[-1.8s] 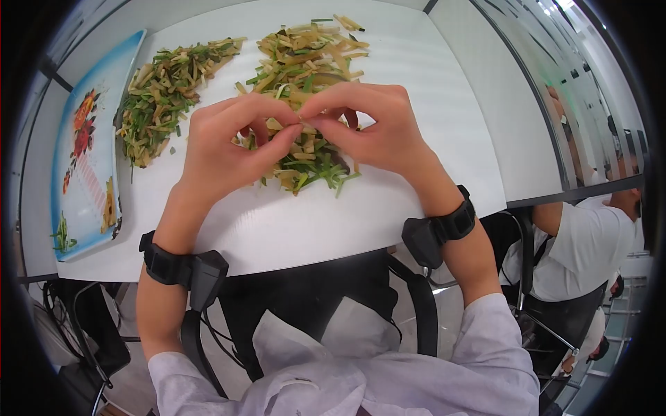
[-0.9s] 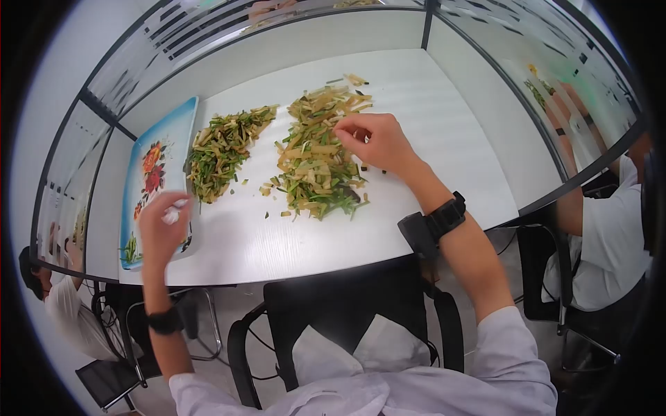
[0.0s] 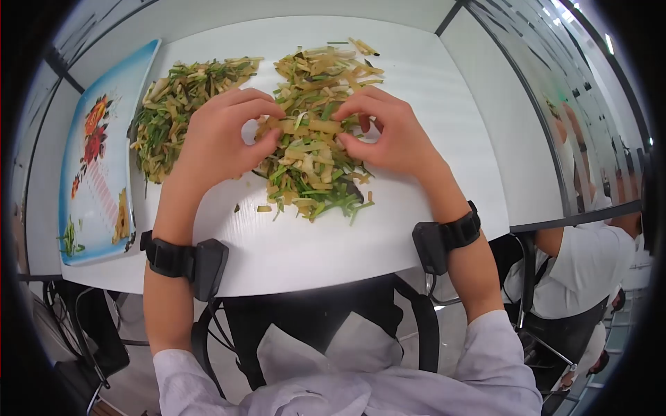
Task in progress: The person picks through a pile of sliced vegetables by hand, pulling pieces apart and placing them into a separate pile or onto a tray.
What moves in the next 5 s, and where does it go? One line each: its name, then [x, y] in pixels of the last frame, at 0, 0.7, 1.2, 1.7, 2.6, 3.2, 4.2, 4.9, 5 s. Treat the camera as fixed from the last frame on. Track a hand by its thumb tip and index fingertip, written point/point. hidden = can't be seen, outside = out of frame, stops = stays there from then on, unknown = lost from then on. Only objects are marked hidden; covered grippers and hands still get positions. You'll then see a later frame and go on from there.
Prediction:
long pale yellow vegetable strip: [325, 127] [315, 128] [322, 135] [328, 129] [311, 106] [325, 103] [322, 104] stops
left hand: [269, 131]/[275, 116] [284, 134]/[292, 124] [302, 140]/[311, 130] [299, 136]/[312, 128] [280, 116]/[289, 102] [293, 118]/[293, 103] [292, 112]/[292, 97] [291, 108]/[290, 92] [289, 106]/[289, 91]
right hand: [348, 138]/[344, 122] [351, 130]/[341, 111] [341, 139]/[336, 121] [344, 133]/[339, 120] [344, 130]/[345, 110] [359, 114]/[355, 103] [361, 102]/[366, 92] [355, 117]/[350, 99] [358, 111]/[354, 95]

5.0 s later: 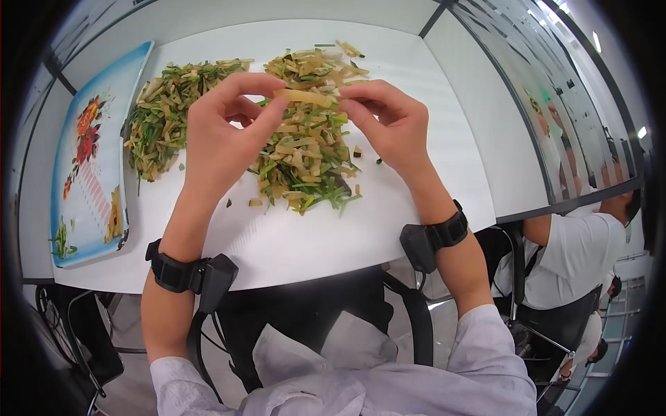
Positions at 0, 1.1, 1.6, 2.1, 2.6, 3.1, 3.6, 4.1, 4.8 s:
long pale yellow vegetable strip: [308, 98] [306, 102] [304, 101] [304, 99] [305, 101] [287, 94] [104, 190] [58, 238] [60, 228]
left hand: [280, 102]/[281, 88] [284, 106]/[284, 91] [282, 104]/[283, 89] [281, 103]/[282, 88] [281, 105]/[279, 89] [259, 103]/[257, 90] [49, 260]/[45, 255] [57, 241]/[53, 233] [60, 237]/[55, 227]

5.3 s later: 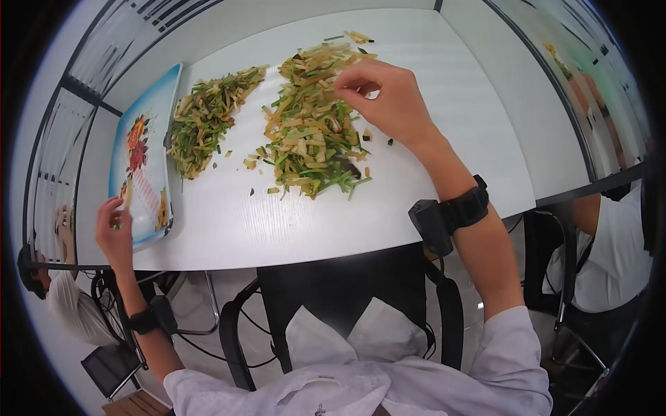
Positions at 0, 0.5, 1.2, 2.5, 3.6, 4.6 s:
long pale yellow vegetable strip: [126, 196] [157, 203] stops
left hand: [125, 211]/[121, 201] [243, 156]/[243, 128] [295, 122]/[297, 110] [304, 123]/[303, 105] [305, 127]/[300, 107] [307, 132]/[299, 124]
right hand: [342, 90]/[340, 85] [322, 108]/[322, 97] [308, 120]/[307, 108] [318, 109]/[306, 72] [315, 113]/[313, 96] [323, 115]/[308, 111]

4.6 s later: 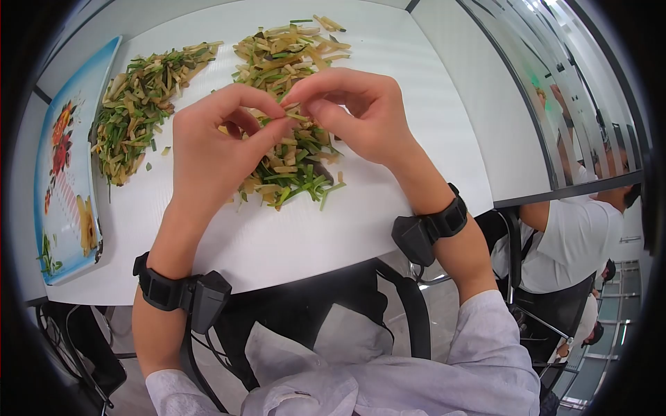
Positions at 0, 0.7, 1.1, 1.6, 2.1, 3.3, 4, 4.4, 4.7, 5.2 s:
thin pale green vegetable sliver: [291, 110] [292, 102] [293, 103] [293, 105] [288, 102] [300, 106] [289, 97] [287, 93] [294, 92] [301, 113]
left hand: [281, 126]/[273, 116] [278, 112]/[272, 103] [279, 118]/[277, 105] [278, 115]/[281, 105] [278, 112]/[279, 101] [282, 111]/[279, 96] [276, 106]/[279, 89] [283, 103]/[277, 73] [284, 109]/[280, 95] [290, 124]/[283, 113]
right hand: [310, 108]/[291, 100] [302, 116]/[297, 93] [305, 107]/[292, 80] [301, 115]/[288, 83] [305, 107]/[297, 91] [314, 112]/[311, 89] [306, 106]/[304, 97] [309, 102]/[305, 95] [311, 102]/[309, 81] [319, 104]/[304, 61]

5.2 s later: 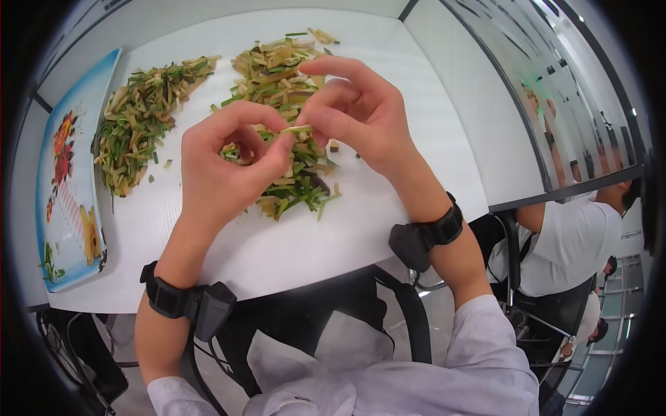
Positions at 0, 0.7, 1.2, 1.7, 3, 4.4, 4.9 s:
thin pale green vegetable sliver: [297, 129] [301, 139] [295, 136] [307, 146] [298, 125] [293, 128] [297, 143]
left hand: [287, 139]/[280, 129] [291, 146]/[287, 132] [291, 143]/[284, 130] [292, 152]/[293, 136] [288, 141]/[283, 124] [282, 136]/[277, 125] [285, 146]/[288, 133]
right hand: [314, 120]/[299, 79] [312, 144]/[299, 104] [301, 153]/[299, 131] [317, 159]/[306, 136] [311, 130]/[311, 114] [306, 137]/[304, 115] [314, 149]/[313, 122]

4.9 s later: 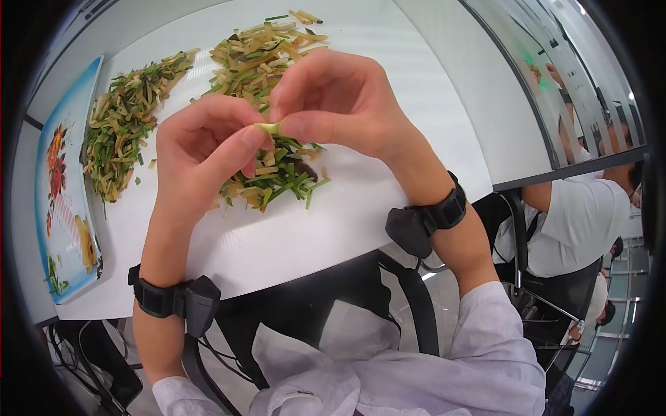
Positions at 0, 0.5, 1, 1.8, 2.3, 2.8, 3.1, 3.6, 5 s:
thin pale green vegetable sliver: [267, 128] [259, 102] [256, 99] [254, 92] [256, 93] [259, 98] [262, 103] hidden hidden
left hand: [256, 133]/[259, 119] [244, 110]/[243, 97] [241, 106]/[243, 93] [249, 110]/[247, 89] [250, 110]/[249, 92] [251, 110]/[249, 94] [253, 111]/[252, 94] [254, 108]/[249, 86] [156, 215]/[153, 204]
right hand: [285, 132]/[281, 103] [282, 112]/[280, 97] [279, 110]/[276, 103] [290, 98]/[272, 98] [281, 101]/[270, 90] [271, 106]/[270, 95] [271, 113]/[266, 101] [274, 110]/[265, 99] [313, 68]/[307, 60]

